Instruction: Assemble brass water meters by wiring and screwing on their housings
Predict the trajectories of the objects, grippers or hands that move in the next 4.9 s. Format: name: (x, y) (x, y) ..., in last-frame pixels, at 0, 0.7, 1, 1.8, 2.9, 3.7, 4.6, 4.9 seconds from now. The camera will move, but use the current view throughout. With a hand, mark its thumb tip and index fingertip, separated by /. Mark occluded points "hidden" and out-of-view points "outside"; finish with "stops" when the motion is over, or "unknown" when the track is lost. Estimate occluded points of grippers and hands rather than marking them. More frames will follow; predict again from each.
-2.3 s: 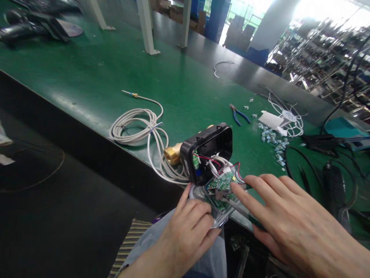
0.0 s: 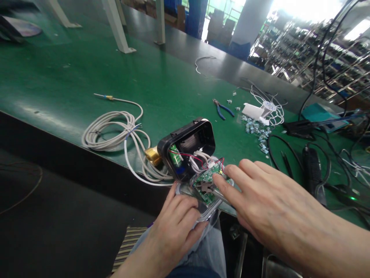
black meter housing with brass body and cable: (187, 148) (187, 149) (188, 150) (188, 150) (186, 149) (194, 152) (182, 148) (185, 148)
clear lid with green circuit board: (205, 189) (204, 192) (203, 193) (200, 198) (207, 190) (221, 186) (215, 181) (219, 181)
green-handled cutters: (219, 194) (214, 196) (213, 193) hidden (245, 155) (234, 151) stops
black tweezers: (287, 164) (287, 164) (287, 164) (287, 164) (287, 164) (287, 164) (287, 164) (281, 175)
left hand: (202, 219)/(202, 222) (203, 219)/(202, 222) (200, 223)/(198, 224) (200, 220)/(202, 218) (193, 217)/(199, 219) (235, 229)/(242, 221) (224, 217)/(234, 209) (218, 216)/(236, 205)
right hand: (235, 202)/(217, 183) (220, 203)/(215, 185) (221, 205)/(215, 186) (209, 191)/(212, 188) (248, 169)/(248, 152) (246, 183)/(233, 168) (298, 176)/(292, 171) (296, 167)/(296, 166)

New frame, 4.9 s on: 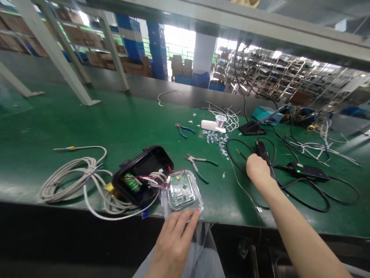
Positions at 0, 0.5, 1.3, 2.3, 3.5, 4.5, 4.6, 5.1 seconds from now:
clear lid with green circuit board: (182, 194) (184, 190) (184, 192) (186, 189) (186, 188) (184, 190) (184, 192) (185, 197)
black tweezers: (237, 174) (219, 201) (205, 195) (207, 194) (205, 189) (210, 198) (210, 201) (211, 213)
left hand: (184, 228)/(200, 212) (197, 220)/(205, 207) (196, 217)/(206, 207) (198, 217)/(207, 205) (195, 212)/(207, 206) (190, 218)/(202, 214) (189, 220)/(201, 217) (183, 231)/(194, 228)
right hand: (249, 161)/(251, 160) (228, 210)/(219, 199) (219, 217)/(210, 202) (224, 226)/(212, 204) (219, 200)/(209, 196) (222, 204)/(211, 200) (221, 207)/(212, 203) (224, 220)/(214, 216)

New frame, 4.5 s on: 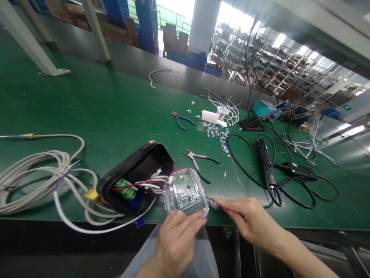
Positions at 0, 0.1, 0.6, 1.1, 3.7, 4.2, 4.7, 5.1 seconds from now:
clear lid with green circuit board: (186, 194) (186, 196) (187, 201) (176, 207) hidden (191, 243) (193, 228) (173, 227)
black tweezers: (213, 200) (212, 203) (213, 216) (202, 223) (248, 162) stops
white rubber gasket: hidden hidden (188, 204) (176, 211) hidden (163, 238) (128, 191) (144, 199)
left hand: (193, 225)/(207, 221) (192, 228)/(206, 225) (186, 240)/(199, 237) (174, 253)/(187, 241) unknown
right hand: (227, 209)/(214, 203) (226, 213)/(216, 206) (231, 228)/(218, 221) (218, 236)/(205, 228) unknown

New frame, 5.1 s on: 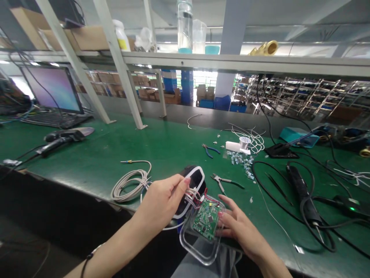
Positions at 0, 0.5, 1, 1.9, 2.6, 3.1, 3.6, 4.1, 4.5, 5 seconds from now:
clear lid with green circuit board: (203, 228) (195, 235) stops
left hand: (190, 182)/(186, 198) (192, 188)/(193, 187) (180, 195)/(168, 179) (173, 185)/(173, 184) (171, 179)/(168, 174) (173, 179)/(175, 174) (169, 179)/(174, 175) (173, 179)/(175, 176) (175, 192)/(171, 178) (176, 203)/(178, 191)
right hand: (221, 212)/(219, 196) (205, 179)/(202, 181) (206, 184)/(202, 185) (210, 189)/(211, 192) (208, 182)/(212, 191) (208, 172)/(204, 174) (207, 173)/(204, 173) (208, 174)/(203, 174) (208, 185)/(204, 181) (207, 195)/(203, 187)

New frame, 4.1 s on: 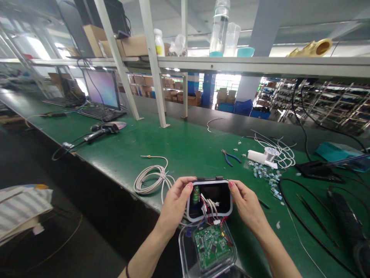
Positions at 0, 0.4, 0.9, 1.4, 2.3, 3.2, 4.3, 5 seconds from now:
clear lid with green circuit board: (208, 249) (208, 249) (208, 249) (208, 249) (212, 184) (214, 179) (240, 192) (236, 188)
left hand: (195, 184)/(195, 181) (195, 198)/(191, 182) (194, 210)/(196, 196) (197, 219)/(195, 197) (198, 176)/(196, 180) (202, 166)/(199, 173) (202, 221)/(199, 194) (204, 203)/(203, 187)
right hand: (230, 184)/(224, 183) (229, 196)/(223, 190) (227, 207)/(223, 197) (226, 211)/(223, 200) (225, 206)/(223, 197) (228, 204)/(240, 174) (225, 221)/(241, 173) (223, 215)/(235, 172)

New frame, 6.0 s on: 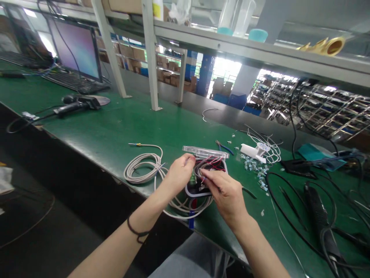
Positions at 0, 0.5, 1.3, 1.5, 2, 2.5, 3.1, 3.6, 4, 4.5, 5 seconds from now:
black meter housing with brass body and cable: (206, 178) (206, 182) (207, 184) (207, 185) (208, 188) (204, 187) (205, 187) (205, 188) (208, 195) (204, 186) (205, 191)
clear lid with green circuit board: (206, 153) (211, 157) (209, 159) (214, 161) (215, 163) (218, 164) (217, 164) (216, 164) (215, 171) (219, 169) (220, 171)
left hand: (195, 156)/(198, 161) (200, 159)/(202, 162) (196, 162)/(200, 162) (200, 162)/(203, 163) (200, 164)/(204, 162) (201, 165)/(205, 164) (201, 164)/(205, 163) (200, 166)/(204, 165) (200, 170)/(206, 167) (219, 216)/(225, 213) (217, 234)/(211, 226)
right hand: (207, 180)/(200, 172) (231, 178)/(221, 188) (245, 181)/(241, 193) (244, 184)/(235, 191) (211, 211)/(205, 206) (223, 190)/(220, 204) (222, 192)/(221, 204) (227, 199)/(219, 207) (217, 187)/(225, 158) (216, 186)/(220, 160) (219, 187)/(224, 162)

